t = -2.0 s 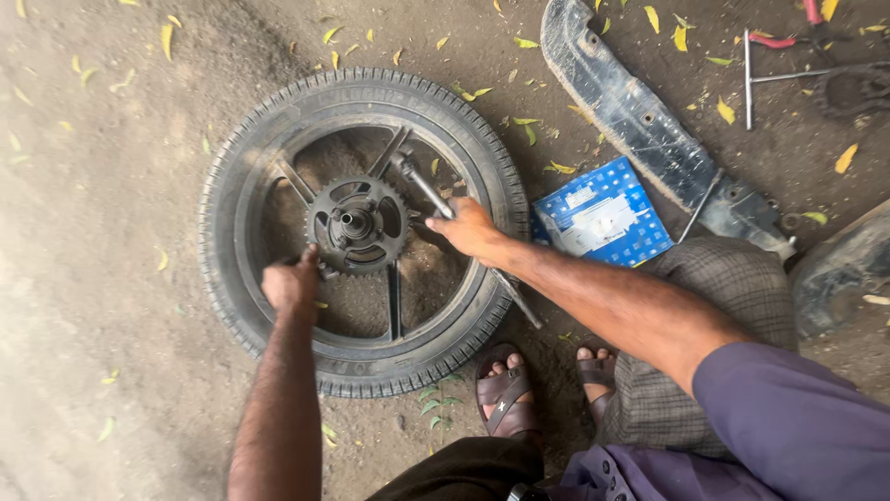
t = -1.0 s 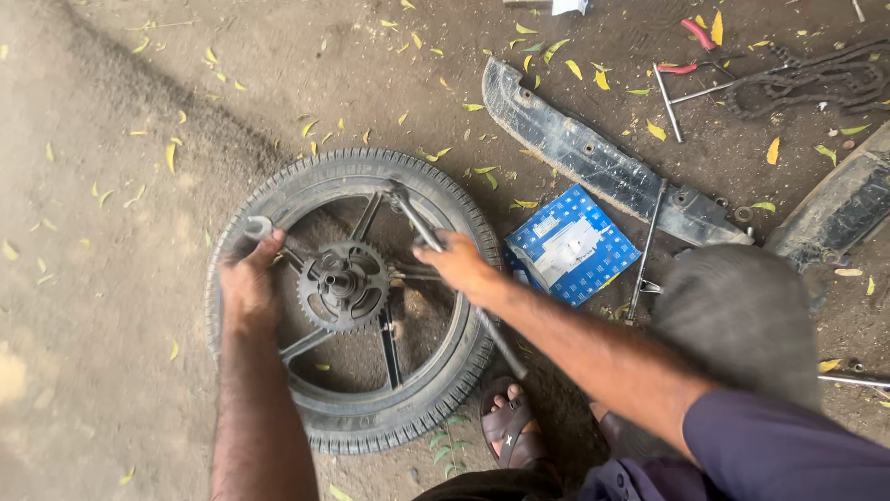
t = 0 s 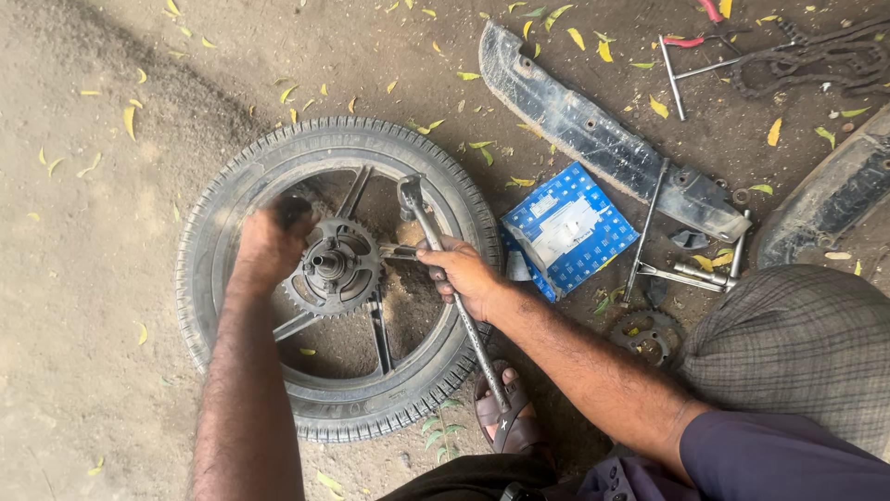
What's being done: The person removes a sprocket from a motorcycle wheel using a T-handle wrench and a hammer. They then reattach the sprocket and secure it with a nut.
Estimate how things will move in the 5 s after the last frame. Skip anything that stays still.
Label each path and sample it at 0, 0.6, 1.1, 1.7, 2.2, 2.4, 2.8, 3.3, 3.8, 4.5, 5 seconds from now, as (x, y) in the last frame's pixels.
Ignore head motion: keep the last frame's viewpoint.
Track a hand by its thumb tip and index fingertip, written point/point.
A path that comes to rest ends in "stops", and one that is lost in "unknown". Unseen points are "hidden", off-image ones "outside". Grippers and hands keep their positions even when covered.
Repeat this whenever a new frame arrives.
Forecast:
claw hammer with metal handle: (451, 284) (416, 334) (375, 341) (393, 327) (397, 305) (375, 329) (384, 336) (379, 326) (380, 302) (454, 269) (444, 261)
metal combination wrench: (285, 223) (325, 232) (330, 231) (331, 234) (324, 236) (322, 233) (317, 243) (307, 243) (294, 235) (307, 248) (314, 250)
left hand: (310, 217)/(310, 210) (339, 222)/(332, 218) (328, 225)/(339, 224) (330, 223)/(342, 219) (323, 237)/(332, 219) (330, 235)/(334, 217) (319, 243)/(326, 228) (312, 245)/(322, 232) (300, 233)/(307, 228) (310, 227)/(303, 239) (310, 226)/(308, 243)
right hand: (419, 256)/(420, 255) (422, 276)/(411, 302) (391, 277)/(376, 304) (402, 257)/(386, 289) (412, 245)/(391, 272) (397, 257)/(383, 287) (393, 261)/(375, 289) (399, 269)/(378, 296) (383, 268)/(364, 301) (451, 213)/(441, 246) (423, 235)/(418, 236)

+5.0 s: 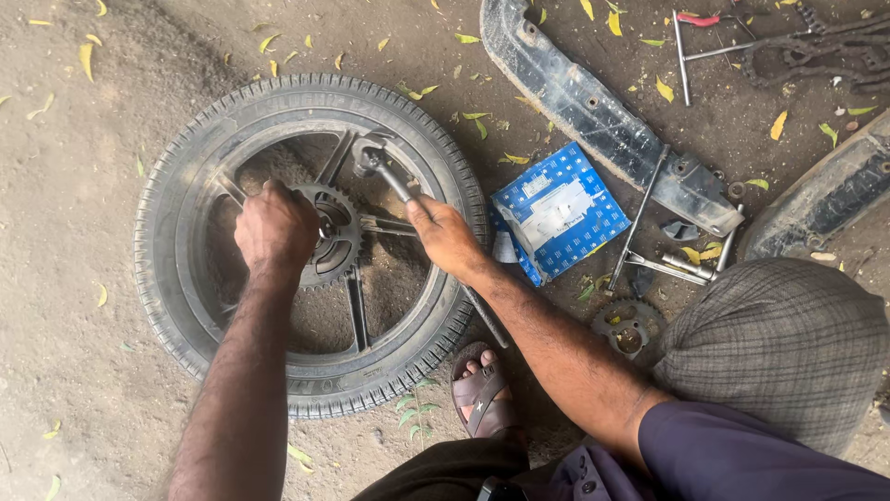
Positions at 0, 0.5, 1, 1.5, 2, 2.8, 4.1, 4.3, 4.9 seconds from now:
claw hammer with metal handle: (431, 234) (431, 248) (422, 268) (422, 283) (408, 302) (396, 316) (401, 311) (387, 329) (390, 324)
metal combination wrench: (295, 216) (303, 220) (296, 234) (298, 237) (298, 238) (301, 245) (311, 241) (307, 243) (292, 242)
left hand: (291, 189)/(288, 208) (312, 203)/(295, 208) (311, 225)/(299, 226) (311, 236)/(303, 229) (315, 233)/(308, 227) (310, 238)/(310, 241) (319, 239)/(318, 233) (318, 241)/(317, 235) (297, 241)/(307, 233)
right hand: (411, 206)/(406, 207) (404, 221)/(398, 211) (395, 243)/(387, 233) (404, 239)/(397, 263) (394, 252)/(390, 274) (385, 263)/(379, 284) (391, 255)/(384, 279) (380, 272)/(371, 296) (378, 264)/(370, 292)

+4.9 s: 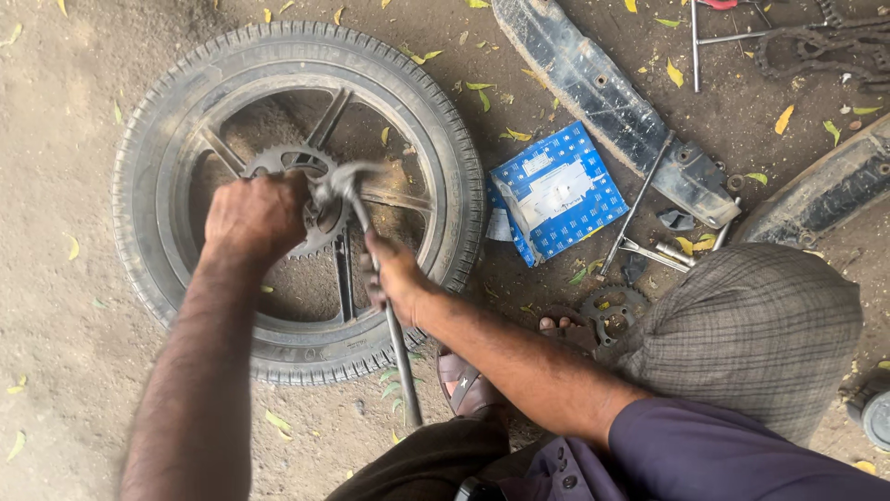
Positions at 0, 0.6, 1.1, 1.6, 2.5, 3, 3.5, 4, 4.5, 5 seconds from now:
claw hammer with metal handle: (385, 292) (399, 252) (385, 289) (414, 247) (435, 250) (433, 244) (435, 241) (415, 252) (422, 248) (394, 206)
metal combination wrench: (285, 202) (272, 203) (255, 205) (220, 170) (222, 213) (216, 220) (224, 224) (298, 193) (260, 252) (218, 248)
left hand: (290, 201)/(301, 193) (285, 198)/(283, 200) (273, 196)/(267, 201) (223, 174)/(222, 156) (280, 196)/(276, 191) (266, 187)/(253, 195) (268, 188)/(258, 201) (306, 200)/(309, 158) (282, 241)/(284, 252) (247, 250)/(239, 242)
right hand: (376, 230)/(366, 259) (399, 203)/(386, 225) (368, 232)/(362, 252) (403, 196)/(392, 211) (412, 193)/(416, 220) (403, 193)/(407, 209) (409, 189)/(413, 208) (384, 202)/(390, 222) (392, 208)/(393, 224) (320, 245)/(339, 238)

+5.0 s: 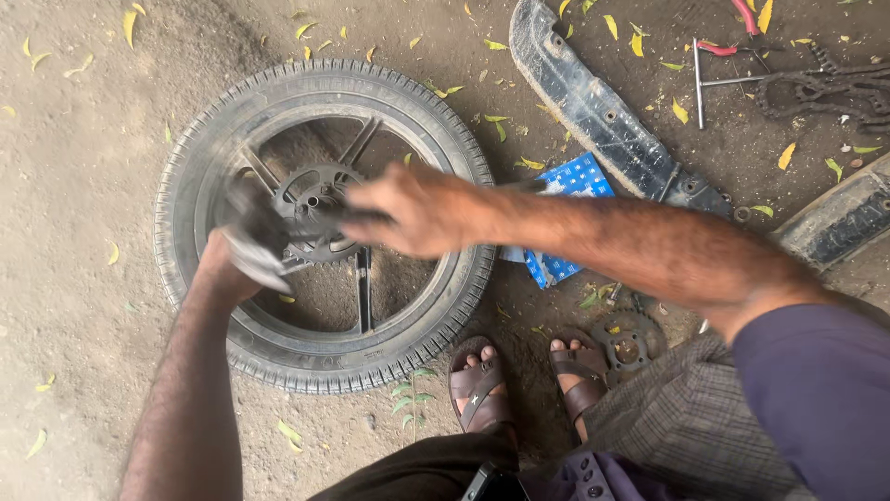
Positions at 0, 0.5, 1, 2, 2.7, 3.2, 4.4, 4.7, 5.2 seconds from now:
claw hammer with metal handle: (424, 209) (462, 270) (451, 264) (422, 237) (423, 259) (412, 271) (426, 235) (419, 238) (479, 252)
metal combination wrench: (257, 244) (271, 233) (277, 231) (279, 230) (280, 231) (275, 227) (216, 245) (211, 238) (310, 167)
left hand: (283, 247)/(276, 240) (278, 226)/(277, 226) (284, 226)/(275, 225) (284, 216)/(278, 211) (292, 220)/(285, 219) (284, 215)/(280, 216) (208, 244)/(214, 244) (211, 235)/(209, 231) (340, 170)/(342, 161)
right hand: (356, 237)/(372, 235) (421, 316)/(436, 289) (411, 311)/(416, 285) (378, 268)/(381, 253) (385, 298)/(397, 274) (377, 290)/(381, 278) (380, 272)/(394, 254) (381, 275)/(383, 251) (426, 288)/(436, 275)

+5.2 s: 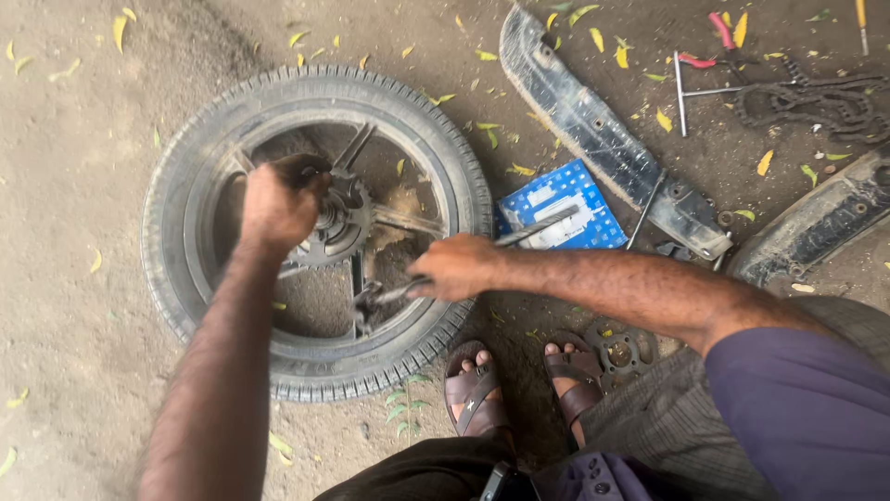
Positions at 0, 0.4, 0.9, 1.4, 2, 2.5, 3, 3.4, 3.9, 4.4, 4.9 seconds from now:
claw hammer with metal handle: (466, 259) (490, 189) (446, 256) (411, 315) (388, 323) (389, 325) (393, 321) (392, 321) (392, 323) (391, 322) (373, 329)
metal combination wrench: (295, 178) (314, 182) (320, 187) (328, 200) (323, 205) (320, 215) stops
left hand: (326, 181)/(327, 171) (341, 183)/(335, 182) (347, 188)/(336, 185) (351, 194)/(344, 189) (336, 201)/(340, 193) (340, 201)/(327, 196) (353, 208)/(339, 201) (356, 209)/(341, 202) (352, 217)/(341, 204) stops
right hand: (414, 297)/(423, 284) (458, 150)/(455, 162) (485, 213)/(448, 222) (425, 252)/(402, 285) (407, 268)/(385, 296) (406, 263)/(384, 296) (411, 261)/(387, 295) (411, 262)/(387, 295) (411, 263)/(389, 296) (410, 263)/(388, 296) (389, 276)/(370, 304)

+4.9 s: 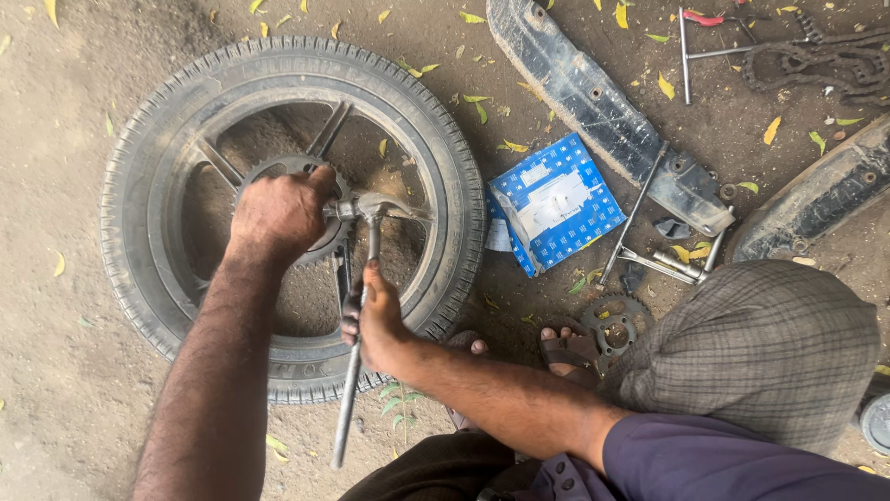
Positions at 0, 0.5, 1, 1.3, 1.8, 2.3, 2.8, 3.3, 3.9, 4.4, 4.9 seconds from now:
claw hammer with metal handle: (362, 320) (361, 331) (366, 312) (377, 305) (365, 309) (346, 317) (369, 300) (361, 302) (461, 218) (514, 234) outside
metal combination wrench: (303, 202) (296, 206) (288, 206) (292, 211) (282, 208) (273, 208) (225, 170) (204, 176) (99, 247) (262, 222) hidden
left hand: (326, 204)/(322, 190) (321, 206)/(310, 188) (306, 195)/(306, 185) (308, 181)/(307, 190) (302, 187)/(292, 183) (281, 195)/(278, 181) (222, 165)/(203, 175) (196, 166)/(179, 179) (104, 225)/(99, 222) (312, 190)/(282, 177) (292, 185)/(283, 166)
right hand: (376, 264)/(358, 294) (362, 269)/(352, 297) (363, 252)/(353, 286) (393, 253)/(378, 277) (365, 249)/(355, 282) (360, 267)/(351, 282) (377, 247)/(368, 277) (360, 254)/(350, 277) (442, 176)/(440, 191) (473, 195)/(485, 162) outside

